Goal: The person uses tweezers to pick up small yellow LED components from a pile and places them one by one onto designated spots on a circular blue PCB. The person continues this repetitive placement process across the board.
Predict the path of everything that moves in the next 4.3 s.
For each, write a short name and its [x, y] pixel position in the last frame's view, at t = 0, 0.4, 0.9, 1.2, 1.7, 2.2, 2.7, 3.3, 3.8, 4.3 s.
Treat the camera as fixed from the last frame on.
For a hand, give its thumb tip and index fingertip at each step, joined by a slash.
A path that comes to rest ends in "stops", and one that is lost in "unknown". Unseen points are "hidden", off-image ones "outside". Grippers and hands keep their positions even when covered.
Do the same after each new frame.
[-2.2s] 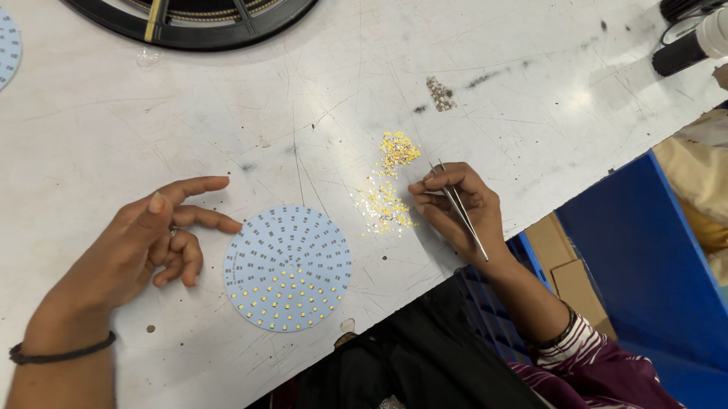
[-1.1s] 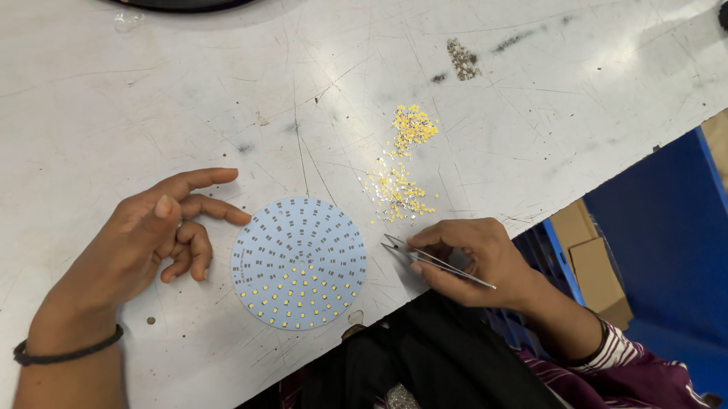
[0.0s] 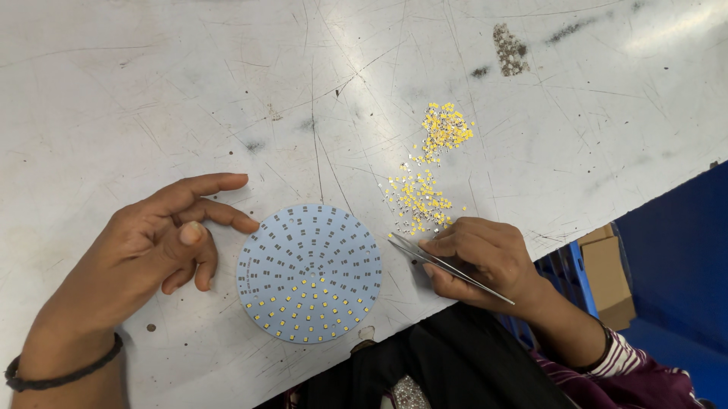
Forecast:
metal tweezers: [452, 269] [449, 270] [448, 270] [451, 269] [449, 268] [452, 265] [473, 269] [389, 326] [474, 273] [460, 277]
small yellow LED chip: [390, 235] [390, 235] [388, 237] [389, 234] [388, 235] [390, 228] [400, 243] [325, 291] hidden hidden
left hand: [203, 220]/[240, 183] [209, 221]/[240, 183] [207, 221]/[241, 183] [208, 223]/[241, 184] [208, 223]/[241, 184] [211, 222]/[242, 184] [206, 224]/[239, 181] [213, 240]/[239, 189] [216, 217]/[242, 179] [213, 215]/[236, 180]
right hand: [426, 264]/[431, 245] [422, 266]/[429, 246] [423, 269]/[427, 246] [426, 263]/[429, 246] [424, 265]/[425, 244] [426, 256]/[431, 240] [443, 263]/[442, 254] [361, 319]/[372, 306] [448, 260]/[457, 252] [435, 270]/[446, 256]

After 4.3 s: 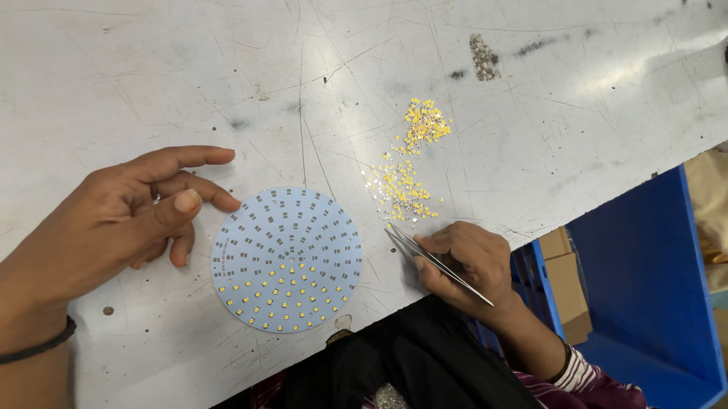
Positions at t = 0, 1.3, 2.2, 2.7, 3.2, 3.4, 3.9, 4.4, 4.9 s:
metal tweezers: [440, 265] [389, 277] [449, 252] [451, 249] [406, 288] [400, 289] [459, 256] [455, 257] [414, 293]
small yellow LED chip: [387, 225] [318, 267] [322, 264] hidden hidden hidden hidden hidden hidden
small yellow LED chip: hidden hidden [392, 216] [395, 214] [337, 269] [334, 271] hidden hidden hidden
small yellow LED chip: hidden hidden hidden hidden hidden hidden [400, 219] [399, 220] [347, 274]
left hand: [199, 194]/[222, 163] [216, 211]/[239, 168] [221, 212]/[243, 170] [226, 210]/[247, 167] [227, 215]/[250, 172] [228, 213]/[249, 175] [223, 211]/[243, 172] [227, 216]/[245, 172] [226, 212]/[250, 173]
right hand: [417, 258]/[428, 245] [365, 285]/[359, 270] [424, 246]/[432, 232] [426, 241]/[433, 230] [379, 289]/[383, 278] [375, 292]/[375, 279] [437, 245]/[443, 234] [431, 246]/[437, 237] [386, 293]/[393, 278]

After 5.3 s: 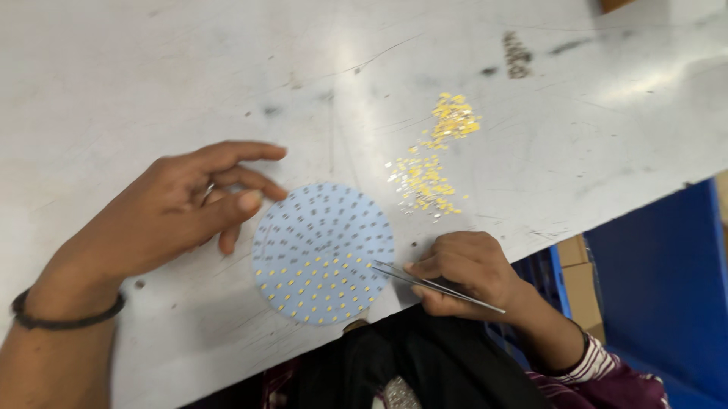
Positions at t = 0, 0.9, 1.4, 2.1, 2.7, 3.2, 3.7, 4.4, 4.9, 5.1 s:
metal tweezers: [439, 289] [524, 243] [527, 241] [462, 289] [461, 284] [493, 266] [510, 256] [513, 252] [511, 254] [516, 251]
small yellow LED chip: hidden [466, 205] [466, 205] [393, 265] stops
left hand: [261, 199]/[277, 157] [246, 201]/[266, 160] [245, 202]/[263, 160] [263, 199]/[280, 158] [262, 198]/[278, 157] [246, 193]/[263, 149] [246, 197]/[264, 153] [247, 200]/[263, 154] stops
right hand: [418, 290]/[423, 272] [499, 235]/[506, 224] [503, 233]/[511, 223] [436, 284]/[440, 274] [439, 283]/[442, 269] [469, 254]/[483, 244] [485, 247]/[493, 239] [485, 241]/[495, 234] [484, 245]/[492, 233] [490, 241]/[498, 228]

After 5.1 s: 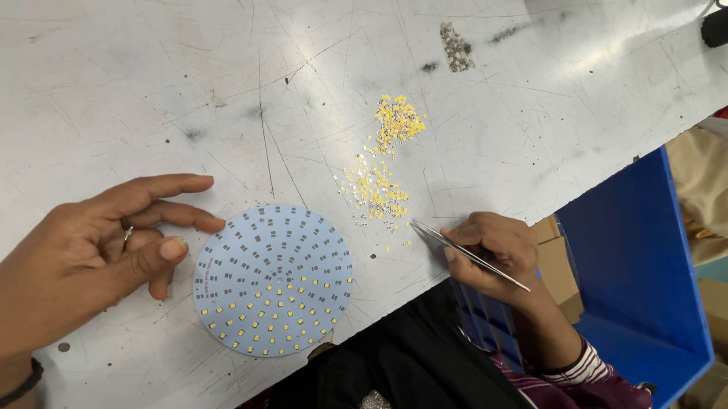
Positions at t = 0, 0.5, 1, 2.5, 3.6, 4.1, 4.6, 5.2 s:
metal tweezers: [471, 256] [465, 259] [423, 297] [446, 286] [471, 269] [469, 271] [373, 331] [441, 291]
small yellow LED chip: [412, 223] [406, 226] [354, 282] hidden hidden hidden hidden hidden
small yellow LED chip: [388, 249] [388, 249] [388, 249] [379, 265] hidden hidden hidden hidden
small yellow LED chip: [408, 243] [408, 243] [408, 243] [408, 243] [408, 243] [411, 238] [312, 294] hidden
left hand: [181, 244]/[199, 188] [184, 243]/[199, 188] [201, 238]/[215, 185] [197, 234]/[212, 180] [182, 232]/[197, 178] [196, 235]/[214, 178] [193, 242]/[213, 188] [190, 235]/[207, 178]
right hand: [445, 247]/[451, 234] [439, 253]/[449, 241] [396, 296]/[404, 287] [415, 278]/[427, 275] [445, 262]/[456, 253] [443, 262]/[452, 254] [349, 315]/[357, 306] [401, 276]/[411, 262]

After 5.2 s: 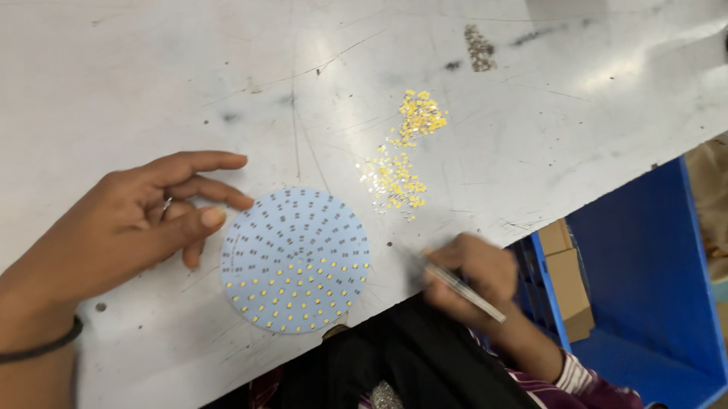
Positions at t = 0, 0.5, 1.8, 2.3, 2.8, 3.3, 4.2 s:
metal tweezers: [461, 289] [467, 259] [479, 251] [479, 252] [453, 290] [398, 321] [454, 267]
small yellow LED chip: hidden hidden hidden [427, 208] [391, 249] [342, 282] hidden
left hand: [222, 219]/[238, 167] [222, 221]/[235, 171] [237, 211]/[247, 164] [223, 216]/[234, 173] [230, 217]/[244, 169] [228, 214]/[246, 169] [223, 216]/[237, 168]
right hand: [421, 272]/[431, 259] [445, 250]/[456, 239] [455, 238]/[464, 232] [456, 237]/[465, 229] [424, 272]/[432, 263] [376, 308]/[384, 299] [428, 253]/[439, 246]

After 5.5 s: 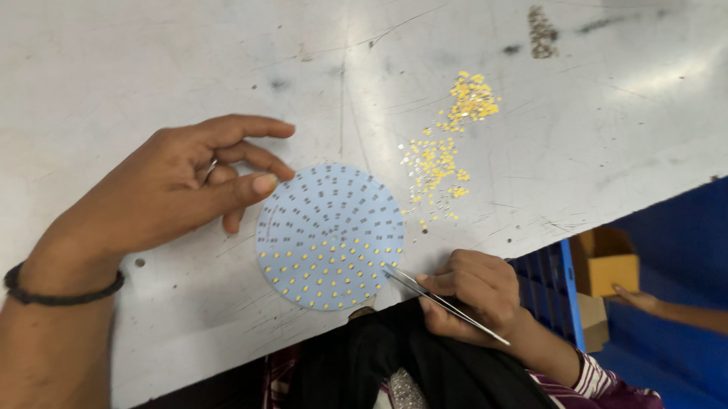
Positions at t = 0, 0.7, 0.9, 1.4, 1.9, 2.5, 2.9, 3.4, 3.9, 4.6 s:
metal tweezers: [447, 306] [486, 262] [483, 262] [451, 315] [451, 319] [421, 318] [472, 247] [469, 246] [474, 262] [501, 247]
small yellow LED chip: hidden [428, 217] [426, 218] [391, 275] [390, 274] hidden hidden hidden hidden hidden
small yellow LED chip: hidden hidden hidden hidden hidden hidden [410, 200] [412, 201] [400, 245] [395, 244]
left hand: [273, 183]/[288, 135] [266, 182]/[281, 134] [269, 182]/[285, 133] [272, 182]/[287, 133] [274, 182]/[289, 132] [207, 114]/[225, 75] [252, 152]/[282, 120] [259, 165]/[285, 125] [263, 168]/[293, 129] [258, 170]/[282, 124]
right hand: [422, 288]/[433, 278] [459, 247]/[471, 239] [457, 247]/[469, 241] [426, 299]/[437, 294] [429, 301]/[439, 293] [415, 326]/[406, 313] [447, 231]/[458, 219] [443, 233]/[455, 222] [443, 265]/[452, 255] [472, 245]/[483, 234]

